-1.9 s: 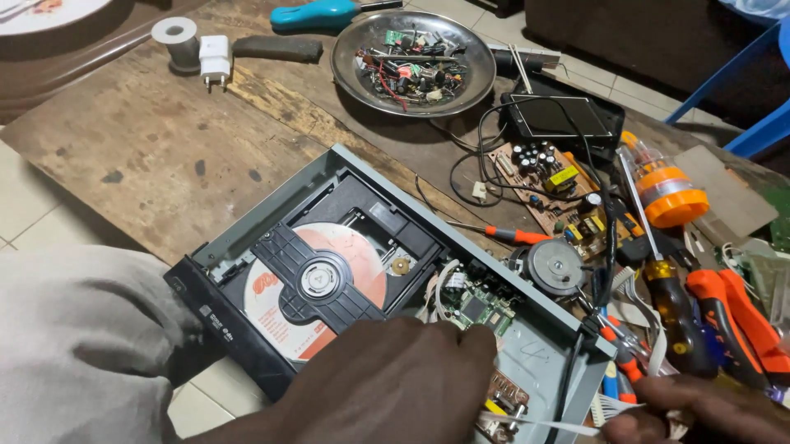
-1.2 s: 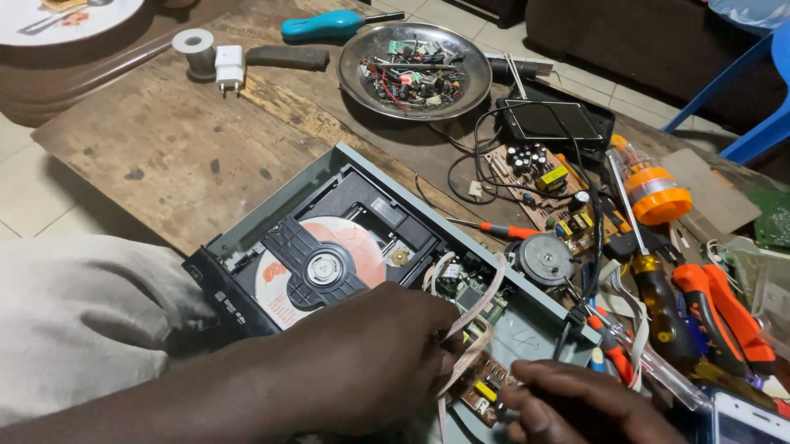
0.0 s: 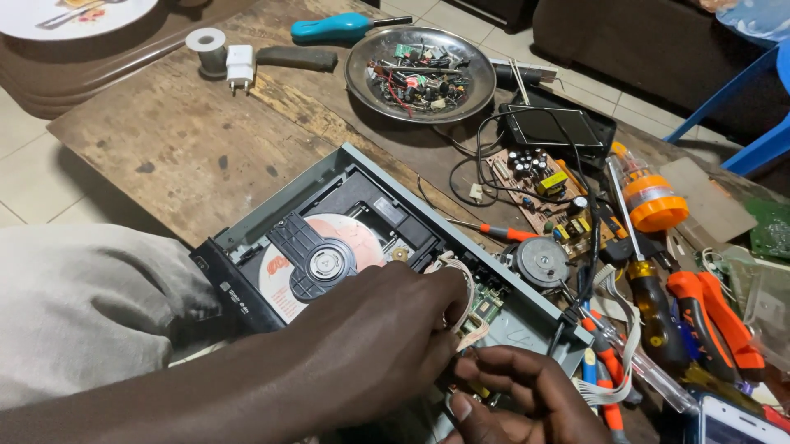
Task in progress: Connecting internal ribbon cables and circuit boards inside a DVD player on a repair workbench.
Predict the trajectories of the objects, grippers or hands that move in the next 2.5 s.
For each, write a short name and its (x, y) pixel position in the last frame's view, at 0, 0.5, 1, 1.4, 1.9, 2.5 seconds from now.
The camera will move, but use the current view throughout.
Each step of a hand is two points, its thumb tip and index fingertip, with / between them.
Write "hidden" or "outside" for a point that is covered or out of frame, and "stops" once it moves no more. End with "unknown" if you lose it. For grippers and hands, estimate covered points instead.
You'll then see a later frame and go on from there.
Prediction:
white and pink ribbon cable: (467, 308) (473, 310) (468, 347) (469, 337) (462, 335) (519, 394)
left hand: (444, 334)/(436, 330) (450, 341)/(451, 315) (441, 352)/(427, 369) (451, 354)/(433, 358) (449, 366)/(459, 310) (406, 351)/(429, 336)
right hand: (461, 385)/(475, 336) (471, 409)/(483, 358) (472, 402)/(484, 362) (474, 399)/(488, 359) (460, 395)/(447, 355) (553, 397)/(552, 364)

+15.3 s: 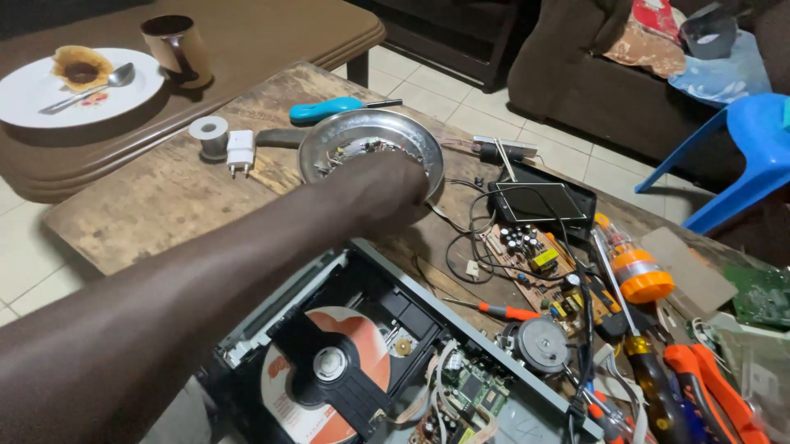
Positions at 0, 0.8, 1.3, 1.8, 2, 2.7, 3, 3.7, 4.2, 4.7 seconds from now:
small brown circuit board with yellow transformer: (444, 428) (444, 428) (444, 428) hidden hidden hidden hidden hidden outside outside
left hand: (414, 208)/(409, 216) (590, 349)/(586, 339) (647, 366)/(654, 370) outside outside outside outside outside outside outside

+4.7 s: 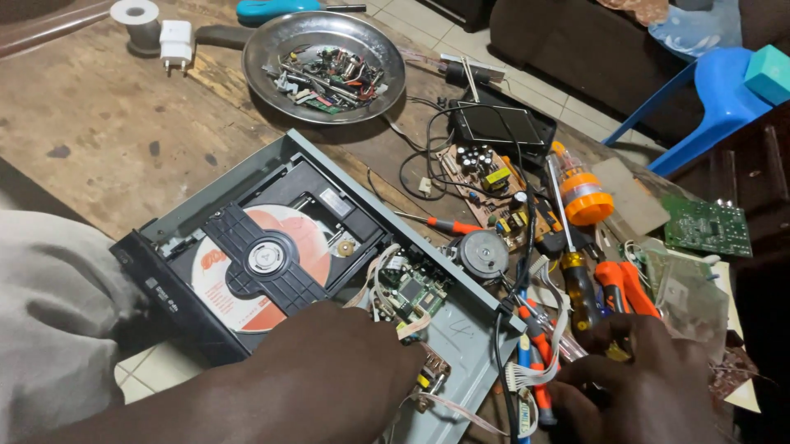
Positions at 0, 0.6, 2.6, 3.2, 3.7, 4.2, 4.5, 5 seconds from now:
left hand: (379, 392)/(391, 373) (390, 390)/(395, 367) (395, 394)/(397, 387) (410, 387)/(398, 393) (405, 391)/(415, 399) (407, 382)/(418, 389) (414, 379)/(422, 390) (412, 382)/(426, 389)
right hand: (550, 391)/(563, 373) (527, 395)/(544, 386) unknown

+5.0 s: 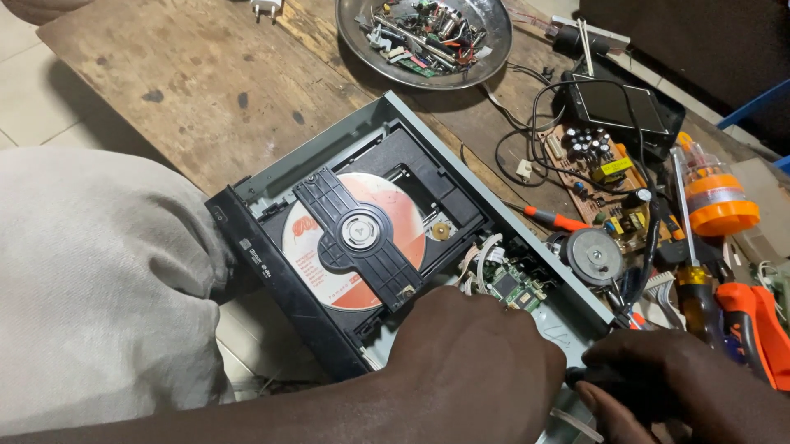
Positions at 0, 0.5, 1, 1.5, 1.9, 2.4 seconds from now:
black-handled screwdriver: (578, 376) (580, 363) (597, 362) (581, 382) (617, 361) (604, 373)
left hand: (517, 390)/(522, 396) (524, 376)/(526, 383) (511, 356)/(506, 365) (539, 359)/(544, 341) (594, 380)/(608, 358) (583, 380)/(613, 367)
right hand: (604, 384)/(586, 361) (578, 362)/(576, 295) (565, 363)/(614, 337) (566, 381)/(596, 327) (597, 383)/(644, 341) (622, 364)/(667, 393)

